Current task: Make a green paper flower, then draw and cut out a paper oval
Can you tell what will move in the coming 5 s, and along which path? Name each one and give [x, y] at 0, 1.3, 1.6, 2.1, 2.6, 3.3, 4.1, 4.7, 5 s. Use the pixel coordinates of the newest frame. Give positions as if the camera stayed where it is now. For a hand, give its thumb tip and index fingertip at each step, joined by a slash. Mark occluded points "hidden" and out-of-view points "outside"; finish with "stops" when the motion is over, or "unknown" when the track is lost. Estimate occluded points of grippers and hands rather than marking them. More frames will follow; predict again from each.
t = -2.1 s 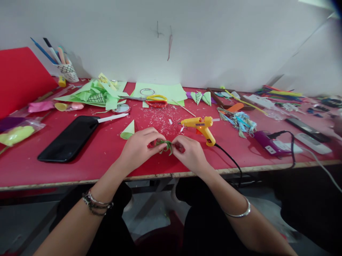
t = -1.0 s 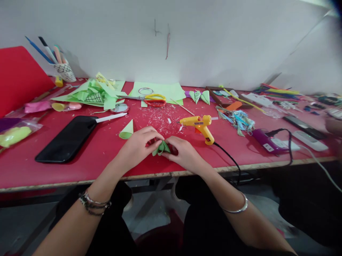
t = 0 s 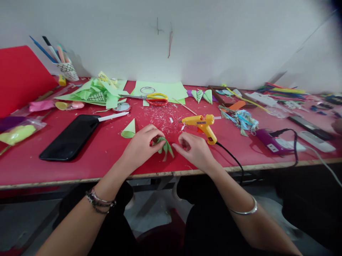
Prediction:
green folded paper flower: [165, 146] [156, 131] [158, 130] [161, 129] [162, 129] [162, 129] [161, 129] [162, 143] [166, 146]
yellow hot glue gun: [204, 123] [205, 137] [203, 134] [205, 131] [207, 130] [207, 129] [208, 125] [211, 121] [211, 121]
left hand: [164, 141]/[165, 140] [150, 127]/[148, 131] [151, 127]/[148, 132] [154, 129]/[151, 132] [154, 129]/[151, 132] [154, 129]/[151, 131] [153, 127]/[150, 130] [159, 139]/[160, 141] [164, 141]/[166, 141]
right hand: [175, 145]/[181, 148] [191, 140]/[200, 141] [190, 138]/[198, 143] [193, 138]/[201, 144] [200, 139]/[205, 147] [201, 139]/[204, 146] [200, 135]/[204, 137] [229, 122]/[235, 115] [172, 152]/[175, 138]

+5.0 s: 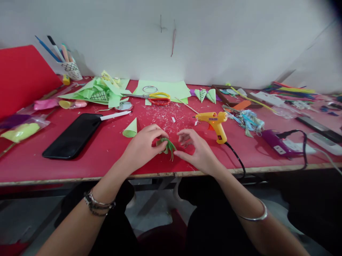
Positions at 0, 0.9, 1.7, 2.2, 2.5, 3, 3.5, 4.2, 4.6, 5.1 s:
right hand: [174, 152]/[177, 137] [172, 155]/[172, 141] [167, 158]/[169, 143] [178, 148]/[169, 142] [175, 154]/[166, 152] [166, 157]/[167, 152] [171, 155]/[166, 150] [169, 154]/[169, 155] [171, 155]/[168, 152] [173, 156]/[167, 151]

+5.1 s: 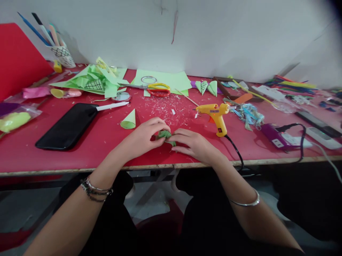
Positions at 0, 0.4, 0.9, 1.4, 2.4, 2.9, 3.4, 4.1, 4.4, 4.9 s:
right hand: [172, 148]/[166, 143] [172, 150]/[165, 141] [173, 151]/[164, 141] [175, 149]/[166, 141] [169, 149]/[167, 148] [174, 150]/[165, 144] [171, 147]/[166, 145] [169, 145]/[169, 144] [170, 143]/[170, 145] [170, 141]/[169, 143]

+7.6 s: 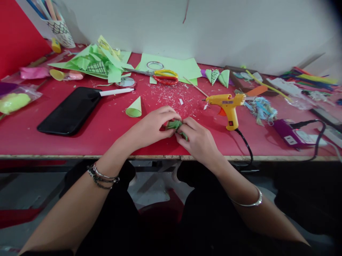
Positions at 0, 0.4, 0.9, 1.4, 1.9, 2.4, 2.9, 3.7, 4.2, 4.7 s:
right hand: [177, 133]/[177, 136] [178, 132]/[178, 136] [181, 136]/[177, 134] [180, 134]/[178, 136] [180, 137]/[177, 132] [181, 136]/[180, 124] [180, 138]/[179, 123] [179, 137]/[178, 126] stops

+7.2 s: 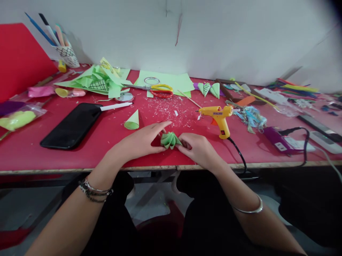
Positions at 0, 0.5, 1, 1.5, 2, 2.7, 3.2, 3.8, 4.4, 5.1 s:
yellow hot glue gun: [219, 114] [219, 114] [219, 114] [219, 114] [219, 114] [219, 114] [219, 114] [219, 114] [219, 114] [240, 120]
left hand: [166, 148]/[171, 123] [167, 148]/[171, 113] [171, 137]/[171, 136] [174, 138]/[174, 136] [173, 137]/[176, 134] [173, 137]/[177, 134] [173, 136]/[177, 134] [171, 136]/[176, 133] [167, 133]/[169, 133] [166, 130]/[166, 133]
right hand: [178, 145]/[182, 148] [181, 139]/[182, 144] [174, 145]/[180, 150] [174, 153]/[181, 152] [175, 148]/[180, 144] [166, 147]/[175, 140] [166, 145]/[174, 136] [166, 146]/[172, 135] [230, 116]/[233, 122] [220, 130]/[223, 132]

